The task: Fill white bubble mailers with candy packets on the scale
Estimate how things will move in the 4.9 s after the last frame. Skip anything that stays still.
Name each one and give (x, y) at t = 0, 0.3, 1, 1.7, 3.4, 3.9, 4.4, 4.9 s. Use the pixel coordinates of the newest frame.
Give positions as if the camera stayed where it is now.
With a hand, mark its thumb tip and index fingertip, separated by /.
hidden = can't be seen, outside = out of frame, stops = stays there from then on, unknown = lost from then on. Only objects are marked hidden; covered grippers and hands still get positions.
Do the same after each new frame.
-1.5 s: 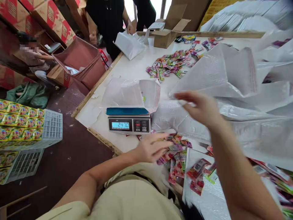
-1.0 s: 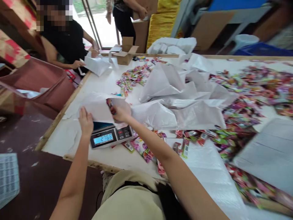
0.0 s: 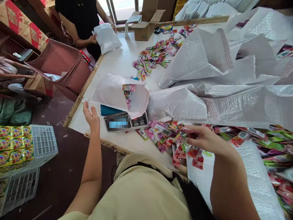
white bubble mailer: (121, 95) (121, 95) (121, 95) (121, 95) (116, 61) (107, 46) stops
white bubble mailer: hidden hidden hidden hidden outside outside (190, 108) (120, 93)
green and orange candy packets: hidden hidden (124, 90) (172, 130) hidden hidden hidden hidden
left hand: (93, 106)/(86, 100) (92, 110)/(86, 105) (96, 111)/(89, 106) (96, 113)/(90, 109) (118, 64)/(111, 66) (144, 97)/(144, 89) (139, 127)/(143, 112) (99, 88)/(99, 91)
right hand: (180, 138)/(179, 138) (180, 132)/(179, 128) (127, 92)/(126, 89) (178, 137)/(186, 145) (281, 127)/(279, 124) outside unknown

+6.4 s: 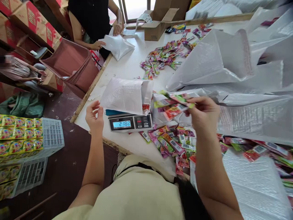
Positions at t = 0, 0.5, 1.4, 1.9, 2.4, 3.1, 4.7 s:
white bubble mailer: (127, 96) (127, 96) (99, 70) (107, 58) (119, 44) stops
white bubble mailer: (213, 61) (213, 61) (213, 61) (213, 61) (213, 45) (111, 86) (121, 97)
green and red candy packets: (174, 104) (210, 154) hidden hidden hidden hidden hidden
left hand: (102, 107)/(98, 103) (105, 106)/(101, 102) (90, 66)/(86, 65) (114, 49)/(108, 49) (148, 74)/(147, 67) (95, 92)/(97, 94) (104, 108)/(94, 101)
right hand: (184, 106)/(188, 104) (221, 152)/(225, 151) (183, 121)/(175, 118) (209, 91)/(204, 85) (205, 46)/(203, 51) (125, 83)/(117, 83) (136, 96)/(131, 97)

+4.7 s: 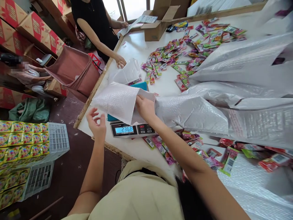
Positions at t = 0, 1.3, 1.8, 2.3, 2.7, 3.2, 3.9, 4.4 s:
white bubble mailer: (123, 101) (115, 73) (122, 71) stops
white bubble mailer: (238, 64) (251, 60) (180, 87) (123, 109) (129, 104) (127, 98) (130, 103) (130, 103)
bunch of candy packets: hidden hidden hidden hidden hidden (149, 106) (205, 169) hidden
left hand: (105, 114)/(95, 108) (124, 69)/(122, 66) (118, 70)/(141, 84) unknown
right hand: (138, 100)/(133, 101) (265, 72)/(263, 71) unknown

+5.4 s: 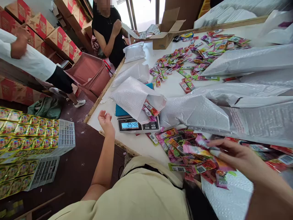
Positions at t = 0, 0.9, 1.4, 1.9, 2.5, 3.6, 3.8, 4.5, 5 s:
dark pink candy packets: hidden (201, 135) (213, 153) hidden hidden hidden hidden hidden hidden
orange candy packet with barcode: hidden hidden hidden hidden hidden hidden (149, 103) (186, 131) (231, 165)
left hand: (108, 113)/(104, 111) (108, 113)/(104, 110) (108, 113)/(103, 110) (115, 112)/(108, 107) (115, 113)/(109, 109) (111, 114)/(106, 111) (112, 114)/(107, 111) (115, 113)/(110, 109) (122, 115)/(118, 109)

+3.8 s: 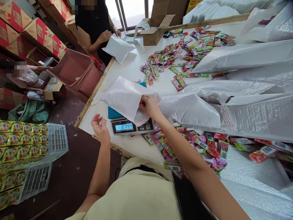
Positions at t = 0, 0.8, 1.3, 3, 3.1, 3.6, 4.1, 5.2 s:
white bubble mailer: (128, 100) (128, 100) (128, 100) (128, 100) (128, 100) (126, 73) (125, 53) (114, 55)
white bubble mailer: (238, 58) (238, 58) (238, 58) (238, 58) (238, 58) (238, 58) (246, 50) (121, 89)
orange candy packet with barcode: (142, 104) (180, 132) (223, 163) hidden hidden hidden hidden hidden
left hand: (103, 118)/(98, 115) (107, 117)/(102, 113) (115, 120)/(109, 113) (123, 124)/(104, 106) (129, 127)/(109, 108) unknown

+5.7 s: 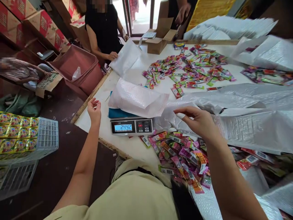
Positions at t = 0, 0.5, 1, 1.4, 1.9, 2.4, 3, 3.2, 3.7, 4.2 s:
pink candy packets: hidden hidden hidden (160, 111) (195, 135) hidden hidden hidden hidden hidden
orange and pink candy packets: hidden hidden hidden hidden hidden hidden (156, 111) (167, 113) (196, 125) (217, 149)
left hand: (99, 103)/(95, 99) (103, 106)/(100, 102) (105, 108)/(103, 106) (108, 110)/(107, 109) (106, 112)/(106, 111) (107, 111)/(107, 110) (105, 113)/(105, 112) (104, 114)/(104, 113) (106, 113)/(106, 112) (143, 119)/(144, 112)
right hand: (177, 114)/(173, 113) (155, 110)/(148, 106) unknown

